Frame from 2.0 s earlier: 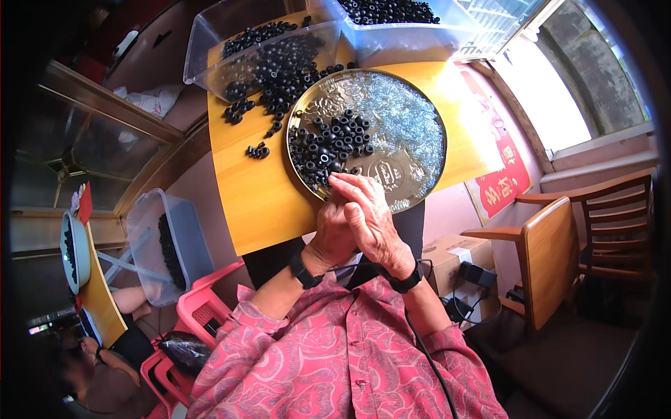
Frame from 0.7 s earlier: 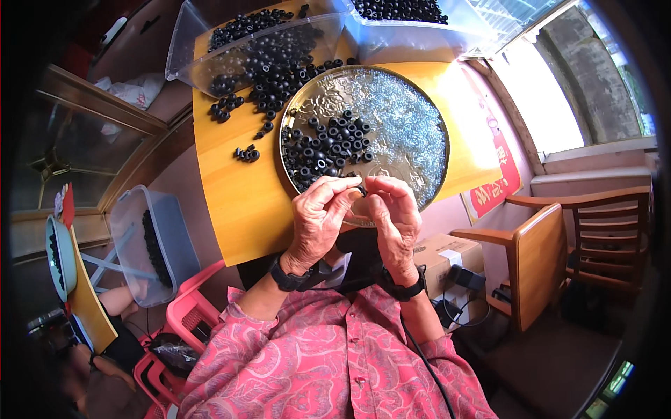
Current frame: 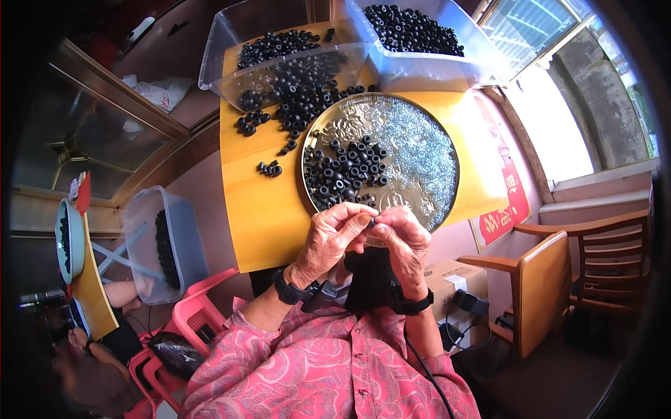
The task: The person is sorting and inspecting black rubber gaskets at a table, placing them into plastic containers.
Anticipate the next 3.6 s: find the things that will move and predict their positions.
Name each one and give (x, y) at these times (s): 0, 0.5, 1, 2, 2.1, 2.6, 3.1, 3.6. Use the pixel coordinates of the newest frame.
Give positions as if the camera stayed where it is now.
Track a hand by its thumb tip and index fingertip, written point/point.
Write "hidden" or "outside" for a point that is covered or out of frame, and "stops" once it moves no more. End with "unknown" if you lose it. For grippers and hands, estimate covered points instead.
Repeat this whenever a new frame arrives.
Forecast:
black rubber gasket: hidden hidden hidden hidden hidden (369, 220) (366, 232) (360, 232)
left hand: (365, 216)/(373, 214) (295, 93)/(304, 94) (270, 72)/(274, 71) (370, 184)/(371, 178) (367, 185)/(369, 179) (364, 221)/(369, 211) (360, 230)/(366, 221) (353, 230)/(360, 222)
right hand: (375, 228)/(380, 222) (381, 225)/(384, 224) (402, 235)/(406, 234) (394, 231)/(399, 229) (397, 230)/(402, 227) (418, 205)/(417, 192) (420, 210)/(421, 200) (397, 219)/(398, 212)

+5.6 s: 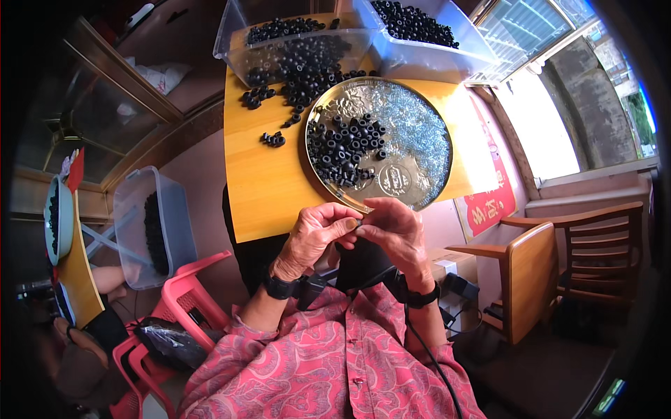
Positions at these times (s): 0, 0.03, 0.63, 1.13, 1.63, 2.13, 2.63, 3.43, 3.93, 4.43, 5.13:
black rubber gasket: (359, 222) (358, 221) (354, 217) (353, 217) (353, 218) (356, 214) (359, 210) stops
right hand: (361, 227)/(367, 201) (360, 228)/(366, 202) (364, 216)/(364, 203) (384, 190)/(386, 183) (388, 181)/(389, 172) (377, 191)/(382, 183) (371, 209)/(372, 201) (367, 212)/(368, 198) (369, 210)/(369, 201) (363, 212)/(365, 204) (363, 216)/(366, 205)

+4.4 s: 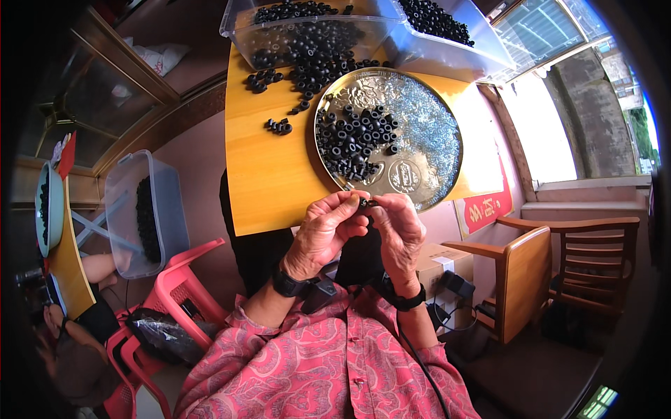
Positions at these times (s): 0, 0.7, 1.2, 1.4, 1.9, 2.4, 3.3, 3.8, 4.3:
black rubber gasket: (364, 203) (364, 205) (367, 210) (368, 211) stops
left hand: (351, 197)/(363, 193) (353, 200)/(364, 196) (355, 201)/(366, 199) (357, 205)/(368, 202) (358, 208)/(367, 206) (360, 211)/(368, 209) (356, 205)/(368, 206) (358, 208)/(369, 206) (357, 211)/(368, 207)
right hand: (373, 209)/(376, 201) (372, 212)/(377, 202) (372, 217)/(378, 209) (373, 219)/(379, 211) (375, 221)/(378, 208) (374, 224)/(379, 215) (375, 224)/(381, 213) (375, 225)/(380, 215) (374, 227)/(380, 219)

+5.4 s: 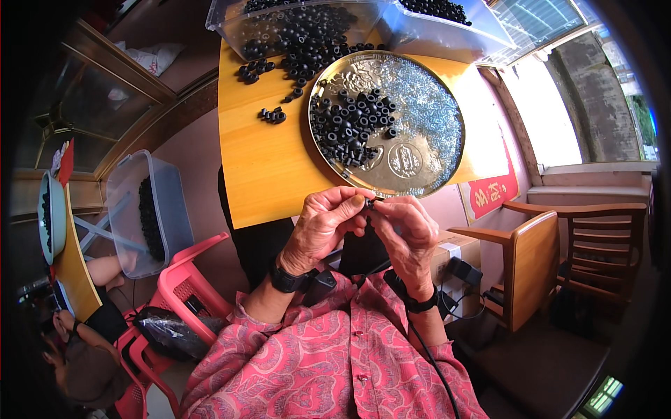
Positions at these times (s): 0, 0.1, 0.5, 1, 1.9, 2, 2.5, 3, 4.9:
left hand: (356, 197)/(369, 195) (357, 198)/(368, 195) (358, 202)/(368, 197) (362, 209)/(367, 201) (376, 179)/(380, 176) (378, 174)/(382, 172) (383, 162)/(381, 161) (381, 167)/(386, 165) (387, 183)/(387, 171)
right hand: (376, 215)/(381, 206) (376, 216)/(380, 207) (374, 217)/(380, 209) (376, 223)/(382, 212) (388, 187)/(390, 181) (389, 183)/(391, 178) (383, 171)/(392, 167) (386, 175)/(391, 168) (388, 154)/(373, 163)

